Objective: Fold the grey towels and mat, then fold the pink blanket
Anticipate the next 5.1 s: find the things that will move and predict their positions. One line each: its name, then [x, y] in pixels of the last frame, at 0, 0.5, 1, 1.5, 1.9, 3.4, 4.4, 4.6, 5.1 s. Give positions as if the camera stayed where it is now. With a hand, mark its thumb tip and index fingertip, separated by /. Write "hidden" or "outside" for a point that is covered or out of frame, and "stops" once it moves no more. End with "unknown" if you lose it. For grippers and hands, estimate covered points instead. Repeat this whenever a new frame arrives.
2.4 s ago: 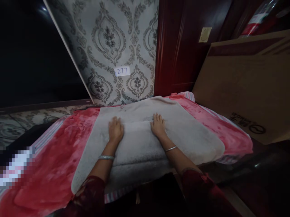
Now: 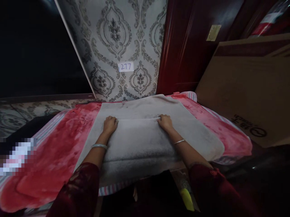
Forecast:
left hand: [117, 122]/[117, 121] [115, 121]/[115, 120] [138, 127]/[135, 120] [118, 123]/[116, 119] [122, 122]/[119, 117] [131, 146]/[128, 136] [116, 124]/[111, 120] [117, 122]/[113, 119] [117, 116]/[114, 117]
right hand: [158, 120]/[159, 117] [159, 118]/[158, 115] [145, 125]/[145, 119] [145, 125]/[145, 119] [146, 123]/[147, 117] [147, 142]/[147, 133] [162, 120]/[163, 117] [158, 119]/[160, 117] [158, 114]/[160, 115]

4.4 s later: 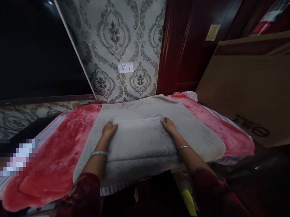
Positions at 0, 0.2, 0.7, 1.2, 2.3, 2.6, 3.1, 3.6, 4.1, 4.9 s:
small grey towel: [140, 138] [139, 138] [139, 136] [136, 122] [136, 140] stops
left hand: [116, 124]/[112, 121] [117, 122]/[113, 120] [117, 117]/[113, 117] [103, 126]/[101, 122] [121, 149]/[119, 139] [126, 147]/[123, 139] [153, 154]/[149, 139] [140, 130]/[138, 122] [124, 125]/[120, 121] [117, 127]/[114, 127]
right hand: [161, 120]/[163, 118] [158, 119]/[160, 117] [158, 114]/[160, 115] [169, 121]/[168, 119] [150, 147]/[150, 136] [155, 141]/[153, 133] [160, 136]/[156, 130] [148, 124]/[146, 116] [147, 125]/[145, 120] [158, 123]/[158, 123]

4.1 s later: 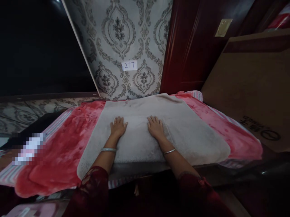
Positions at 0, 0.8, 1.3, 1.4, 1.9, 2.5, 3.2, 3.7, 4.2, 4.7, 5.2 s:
small grey towel: [138, 137] [139, 138] [138, 139] [137, 139] [144, 142] [147, 141] [145, 148] [153, 132] [254, 159] hidden hidden
left hand: [126, 123]/[123, 118] [120, 124]/[116, 124] [119, 129]/[118, 126] [117, 127]/[116, 124] [127, 144]/[126, 140] [131, 144]/[129, 137] [120, 132]/[119, 130] unknown
right hand: [149, 124]/[148, 118] [161, 122]/[161, 122] [161, 126]/[160, 122] [162, 121]/[160, 117] [164, 120]/[164, 118] [172, 154]/[158, 155] [165, 152]/[162, 150] [169, 147]/[171, 138] outside unknown

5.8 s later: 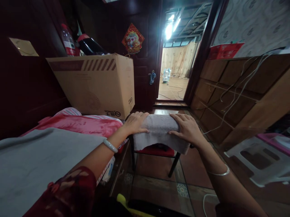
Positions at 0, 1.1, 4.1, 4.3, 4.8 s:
small grey towel: [160, 130] [160, 141] hidden hidden hidden
large grey mat: [41, 164] [41, 164] outside outside outside
left hand: [149, 132]/[149, 115] [61, 211]/[64, 182] unknown

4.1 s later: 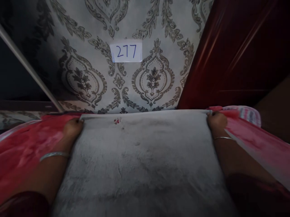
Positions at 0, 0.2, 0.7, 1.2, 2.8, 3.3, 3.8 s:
large grey mat: [146, 169] [146, 171] [152, 172] [151, 172] [155, 174] stops
left hand: [82, 121]/[81, 120] [85, 119]/[81, 120] [80, 115]/[78, 116] [84, 118]/[82, 118] [116, 121]/[115, 113] [132, 140]/[136, 128] [104, 121]/[105, 116]
right hand: [208, 114]/[209, 115] [207, 113]/[209, 113] [212, 112]/[212, 110] [208, 107]/[208, 105] [183, 119]/[182, 113] [175, 131]/[169, 122] [209, 125]/[208, 118]

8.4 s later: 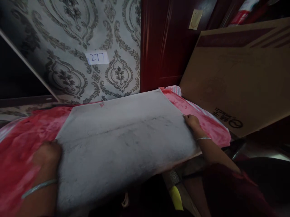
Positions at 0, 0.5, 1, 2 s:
left hand: [56, 141]/[51, 146] [56, 144]/[54, 150] [60, 141]/[54, 143] [110, 132]/[107, 124]
right hand: [185, 116]/[186, 119] [193, 124]/[197, 128] [192, 126]/[195, 125] [171, 116]/[173, 111]

